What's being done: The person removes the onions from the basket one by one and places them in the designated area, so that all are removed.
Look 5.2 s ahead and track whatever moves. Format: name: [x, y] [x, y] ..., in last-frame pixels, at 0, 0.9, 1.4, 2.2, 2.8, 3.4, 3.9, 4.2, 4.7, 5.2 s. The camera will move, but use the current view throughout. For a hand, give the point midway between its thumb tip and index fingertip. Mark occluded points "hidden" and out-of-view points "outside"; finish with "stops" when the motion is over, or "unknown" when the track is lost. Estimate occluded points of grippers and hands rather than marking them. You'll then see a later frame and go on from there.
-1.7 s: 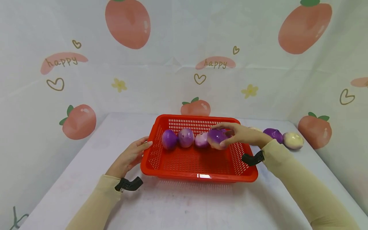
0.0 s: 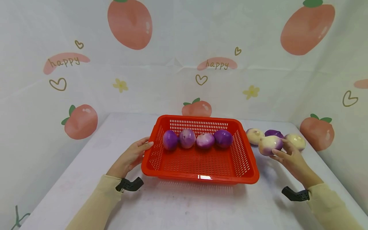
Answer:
cream and purple onion: [270, 146] [262, 150] [261, 151] [262, 153] [261, 152] [261, 152] [261, 153] stops
right hand: [275, 143] [266, 149] [264, 151] stops

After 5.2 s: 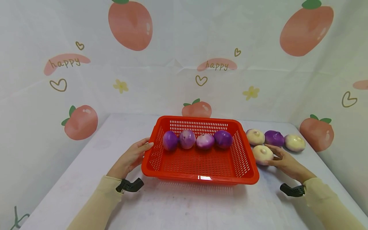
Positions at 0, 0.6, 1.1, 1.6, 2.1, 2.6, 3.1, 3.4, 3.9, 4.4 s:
purple onion with pale base: [205, 142] [205, 142] [205, 142] [205, 142] [205, 142] [205, 142] [205, 147] [206, 149] [209, 132] [243, 104]
right hand: [265, 154] [266, 153] [276, 124] [235, 103] [200, 121] [196, 132] [196, 145] [197, 149] [203, 130] [245, 100]

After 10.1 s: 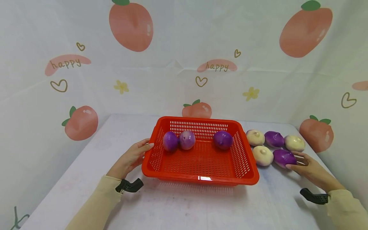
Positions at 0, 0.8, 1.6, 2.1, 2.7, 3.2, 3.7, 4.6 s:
lilac and cream onion: [187, 140] [187, 140] [187, 140] [187, 140] [186, 143] [188, 141] [188, 134] [211, 116]
right hand: [291, 159] [266, 104] [189, 126] [185, 133] [183, 142] [184, 141] [187, 135] [208, 116]

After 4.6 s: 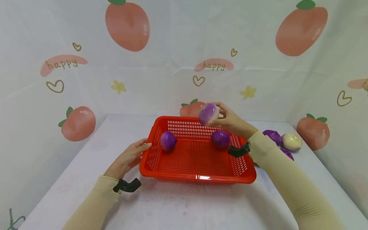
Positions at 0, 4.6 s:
lilac and cream onion: [209, 114] [304, 160]
right hand: [207, 115] [309, 159]

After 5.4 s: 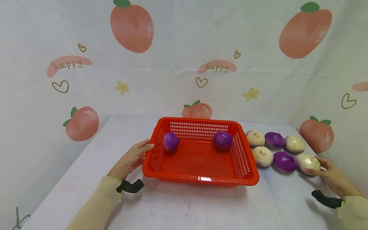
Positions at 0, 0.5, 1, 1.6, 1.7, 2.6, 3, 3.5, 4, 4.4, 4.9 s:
purple onion with pale base: [223, 141] [223, 141] [223, 141] [223, 141] [223, 141] [221, 140] [213, 151] stops

